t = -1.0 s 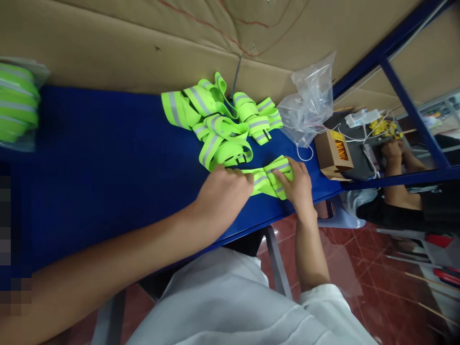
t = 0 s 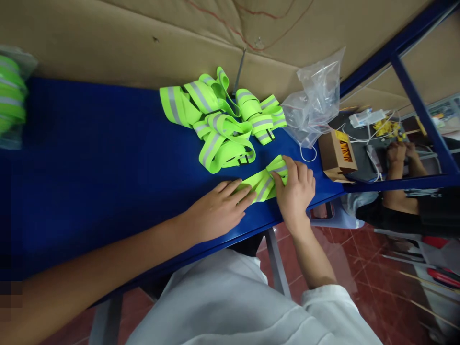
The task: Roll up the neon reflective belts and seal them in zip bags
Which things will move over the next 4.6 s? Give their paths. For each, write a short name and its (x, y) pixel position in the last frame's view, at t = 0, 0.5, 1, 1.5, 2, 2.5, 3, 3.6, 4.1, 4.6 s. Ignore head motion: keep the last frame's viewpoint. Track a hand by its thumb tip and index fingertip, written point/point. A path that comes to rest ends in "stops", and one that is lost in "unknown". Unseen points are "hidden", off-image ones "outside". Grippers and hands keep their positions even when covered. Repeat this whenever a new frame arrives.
neon reflective belt: (264, 182) (260, 189) (264, 190) (274, 192) (276, 187) (274, 185) (266, 188) stops
left hand: (244, 210)/(257, 195) (232, 221)/(259, 208) (254, 205)/(271, 199) (275, 197)/(276, 187) (282, 180)/(275, 172) (289, 165)/(276, 164) (287, 152)/(275, 159) (284, 137)/(282, 156) (281, 131)/(283, 153) (275, 146)/(276, 156)
right hand: (273, 172)/(282, 157) (268, 198)/(256, 180) (283, 199)/(270, 183) (282, 181)/(274, 165) (265, 195)/(272, 171) (272, 185)/(269, 172) unknown

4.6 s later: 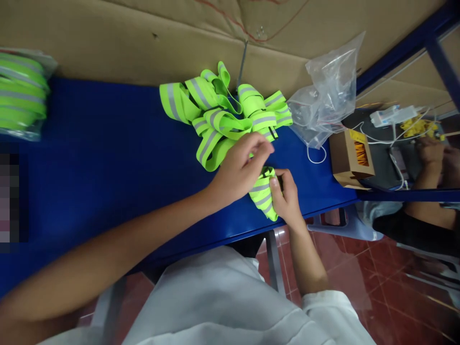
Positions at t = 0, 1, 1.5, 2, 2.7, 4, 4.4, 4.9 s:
neon reflective belt: (264, 194) (227, 167) (292, 136) (346, 111) (258, 156) (230, 168) (227, 164) (228, 162)
clear zip bag: (334, 77) (334, 77) (335, 76) (339, 53) (196, 81) (184, 111) (205, 115) (225, 111)
left hand: (270, 144)/(272, 156) (233, 169)/(221, 158) (302, 119)/(311, 108) (301, 93)/(309, 84) (259, 123)/(255, 129) (204, 150)/(215, 136) (228, 162)/(224, 142) (221, 157)/(233, 137)
right hand: (272, 178)/(270, 176) (232, 158)/(231, 150) unknown

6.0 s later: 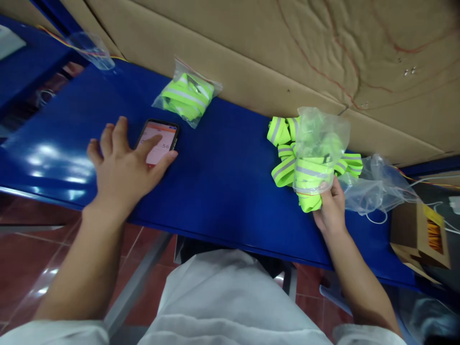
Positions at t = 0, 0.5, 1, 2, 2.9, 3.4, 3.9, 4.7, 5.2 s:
neon reflective belt: (313, 181) (308, 186) (278, 175) (270, 197) (275, 193) (277, 190) (277, 195) (292, 172) (275, 192)
clear zip bag: (318, 149) (312, 151) (282, 131) (289, 183) (295, 185) (299, 187) (292, 189) (293, 164) (276, 190)
smartphone with pink screen: (155, 146) (164, 153) (197, 170) (197, 170) (197, 165) (191, 168) stops
left hand: (174, 154)/(160, 135) (180, 166)/(147, 136) (275, 205)/(269, 161) (259, 211)/(268, 185) (217, 182)/(190, 145) (268, 199)/(272, 178) (257, 193)/(264, 181) (276, 209)/(273, 162) (266, 217)/(272, 190)
right hand: (319, 181)/(321, 171) (314, 186)/(319, 174) (287, 181)/(295, 165) (269, 211)/(272, 189) unknown

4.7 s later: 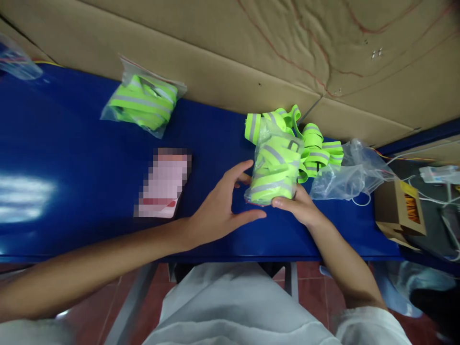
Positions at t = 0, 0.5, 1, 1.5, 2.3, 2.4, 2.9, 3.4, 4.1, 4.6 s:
neon reflective belt: (275, 172) (259, 200) (247, 219) (248, 231) (261, 229) (256, 228) (250, 233) (243, 232) stops
clear zip bag: (275, 165) (261, 199) (247, 217) (248, 227) (259, 226) (255, 223) (248, 228) (241, 226) stops
left hand: (263, 217)/(254, 168) (252, 232)/(255, 202) (247, 243)/(254, 194) (255, 209)/(253, 186) (251, 199)/(244, 201) (249, 195)/(242, 195) (252, 196)/(253, 194) (249, 192)/(254, 192) (247, 191)/(253, 194) (245, 189)/(252, 192)
right hand: (271, 203)/(265, 194) (304, 240)/(284, 198) (269, 226)/(276, 203) (272, 211)/(284, 212) (280, 192)/(280, 192) (276, 193)/(275, 188) (267, 197)/(269, 197) (270, 195)/(271, 199) (271, 198)/(275, 199) (269, 196)/(270, 197)

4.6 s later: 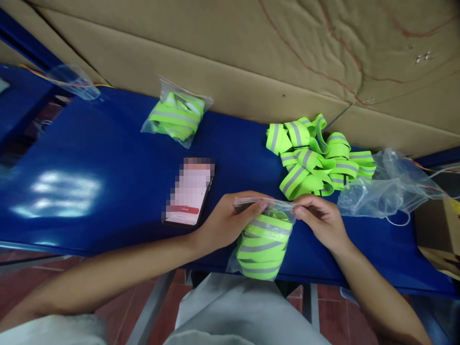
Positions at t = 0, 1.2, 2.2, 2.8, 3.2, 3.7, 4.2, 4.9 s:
neon reflective belt: (264, 245) (264, 252) (274, 249) (275, 249) (272, 251) (271, 254) (270, 258) (270, 263)
clear zip bag: (262, 240) (262, 246) (272, 242) (274, 241) (272, 243) (270, 247) (270, 250) (269, 256)
left hand: (270, 201)/(275, 203) (272, 206)/(278, 209) (271, 203)/(262, 206) (263, 197)/(261, 201) (266, 197)/(261, 203) (270, 203)/(264, 208) (274, 211)/(265, 214) (275, 220)/(268, 224)
right hand: (293, 208)/(293, 209) (289, 216)/(288, 214) (293, 212)/(297, 213) (295, 214)/(300, 216) (294, 220)/(299, 221) (291, 222)/(296, 222) (289, 225)/(293, 225) (288, 227)/(291, 227)

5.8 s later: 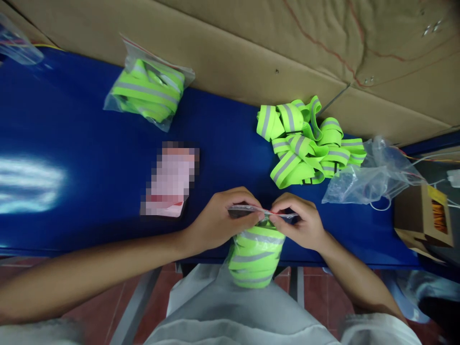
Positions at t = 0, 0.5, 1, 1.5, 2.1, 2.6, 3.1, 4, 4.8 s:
neon reflective belt: (256, 254) (253, 253) (261, 234) (272, 219) (240, 163) (209, 108) stops
clear zip bag: (256, 248) (253, 247) (261, 227) (273, 212) (240, 157) (208, 103) stops
neon reflective belt: (296, 160) (296, 160) (296, 160) (296, 160) (296, 160) (296, 162) (279, 176) (284, 182) (283, 192)
left hand: (265, 214)/(264, 216) (263, 210)/(263, 212) (256, 188)/(267, 194) (272, 229)/(266, 186) unknown
right hand: (270, 218)/(273, 218) (263, 214)/(266, 214) (284, 198)/(282, 197) (307, 192)/(303, 196) (301, 185)/(289, 186) (296, 179)/(310, 155) (282, 189)/(283, 173) (332, 167)/(299, 172) (316, 179)/(296, 171)

